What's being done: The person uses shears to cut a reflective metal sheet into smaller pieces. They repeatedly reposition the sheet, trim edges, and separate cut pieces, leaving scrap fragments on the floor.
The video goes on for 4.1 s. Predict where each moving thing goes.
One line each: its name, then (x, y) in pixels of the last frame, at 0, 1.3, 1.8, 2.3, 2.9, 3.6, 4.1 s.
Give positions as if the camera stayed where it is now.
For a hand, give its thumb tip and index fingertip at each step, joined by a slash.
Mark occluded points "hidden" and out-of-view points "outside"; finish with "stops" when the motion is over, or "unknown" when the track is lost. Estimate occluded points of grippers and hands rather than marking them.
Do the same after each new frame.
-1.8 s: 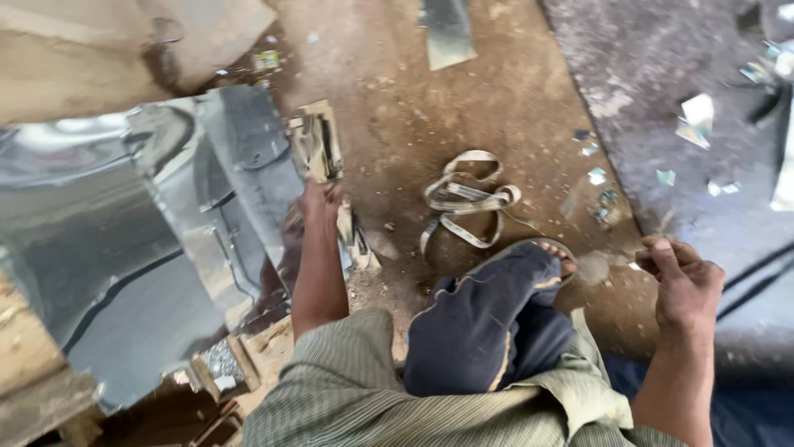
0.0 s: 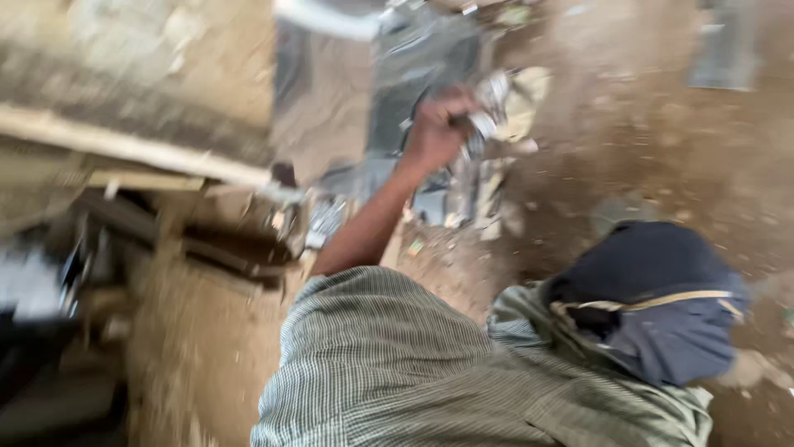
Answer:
bundle of folded metal offcuts: (484, 109) (215, 208) hidden hidden hidden hidden hidden
left hand: (468, 129)/(478, 115) (217, 204)/(217, 204) (251, 200)/(238, 206) unknown

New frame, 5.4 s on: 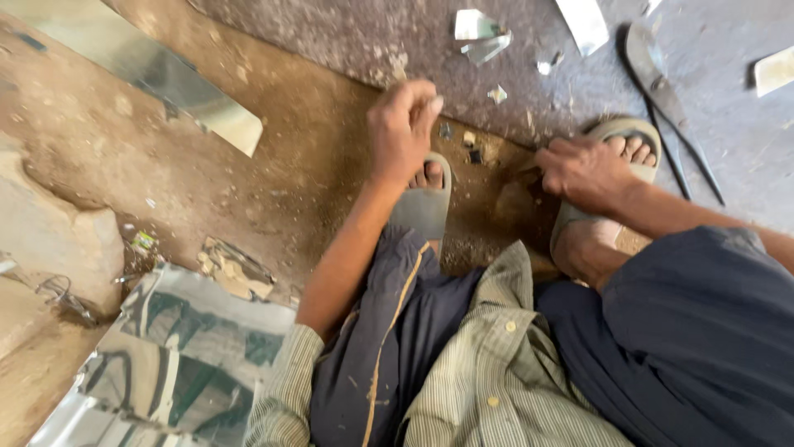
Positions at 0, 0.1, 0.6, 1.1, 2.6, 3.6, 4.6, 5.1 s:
left hand: (443, 107)/(434, 99) (443, 116)/(437, 113) (430, 122)/(421, 113) (449, 125)/(435, 125) (472, 140)/(479, 127) (463, 134)/(454, 128) (522, 55)/(511, 25) (402, 241)/(407, 214)
right hand: (559, 173)/(554, 165) (557, 173)/(556, 169) (564, 177)/(561, 172) (549, 157)/(559, 156) (517, 167)/(506, 154) (509, 139)/(516, 134) (549, 130)/(554, 122) (681, 110)/(679, 109)

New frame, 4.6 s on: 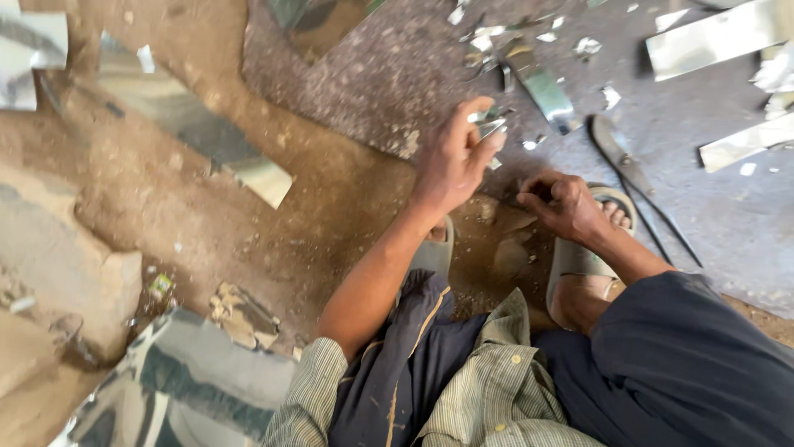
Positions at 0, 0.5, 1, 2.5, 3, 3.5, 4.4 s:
left hand: (491, 137)/(482, 115) (391, 287)/(397, 264) (461, 394)/(470, 350) outside outside outside outside
right hand: (525, 198)/(529, 191) (630, 185)/(629, 183) (553, 294)/(553, 274) outside (789, 215)/(785, 220) (788, 181)/(787, 183) (725, 182)/(717, 190)

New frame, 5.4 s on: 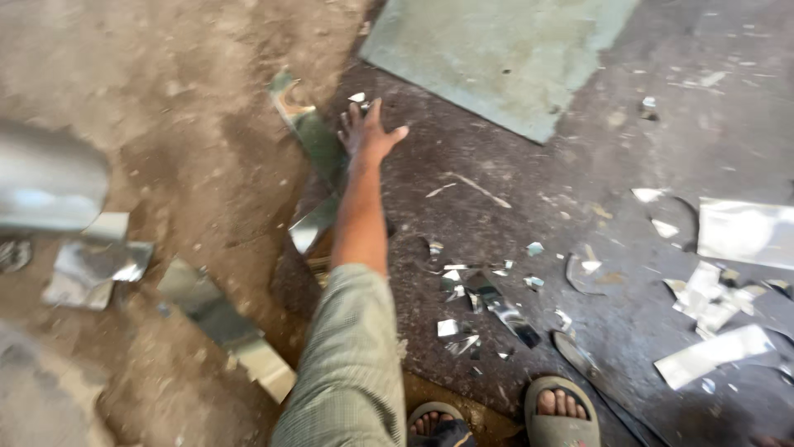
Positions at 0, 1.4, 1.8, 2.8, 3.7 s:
wide rectangular shiny metal piece: (748, 233) outside outside (690, 83) (758, 214)
left hand: (412, 126)/(373, 85) (398, 258)/(387, 244) stops

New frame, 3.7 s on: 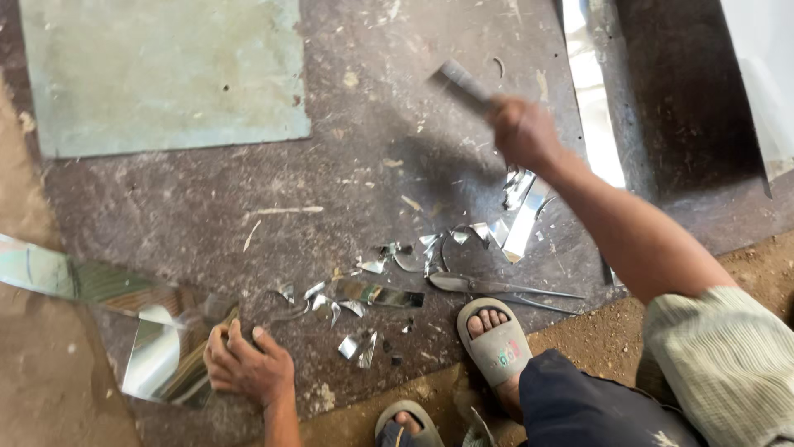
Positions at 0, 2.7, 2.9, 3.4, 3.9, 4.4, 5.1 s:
wide rectangular shiny metal piece: (478, 97) (510, 214) (428, 187) (528, 186) (481, 175) (448, 190) (472, 207)
short shiny metal strip: (526, 223) (526, 223) (444, 258) (428, 263) stops
pile of small metal scraps: (366, 296) (366, 296) (365, 283) (374, 279) (378, 282) (377, 264) (367, 267)
right hand: (501, 115)/(486, 115) (514, 216)/(519, 221) (435, 212)/(435, 212) (521, 194)/(525, 201) (480, 220)/(484, 219) (463, 218)/(463, 224) (488, 230)/(489, 225)

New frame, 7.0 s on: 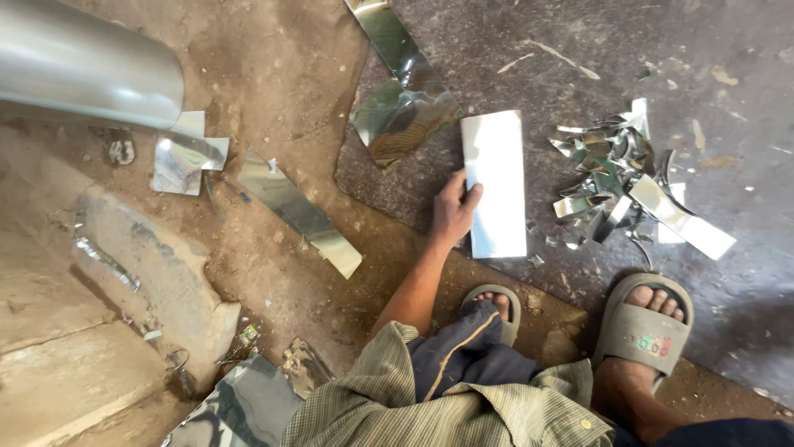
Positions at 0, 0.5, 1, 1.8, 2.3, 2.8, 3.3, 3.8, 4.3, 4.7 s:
wide rectangular shiny metal piece: (495, 184) (510, 189) stops
L-shaped shiny metal offcut: (399, 93) (405, 96) (418, 106) (634, 199) (491, 137) (476, 151) (462, 164) stops
long shiny metal strip: hidden hidden hidden (725, 137) outside outside (627, 210) (633, 187) (690, 213) (694, 219)
left hand: (480, 186)/(476, 173) (407, 131)/(353, 112) (389, 113)/(391, 107) (611, 196)/(623, 197) (444, 161)/(441, 152) unknown

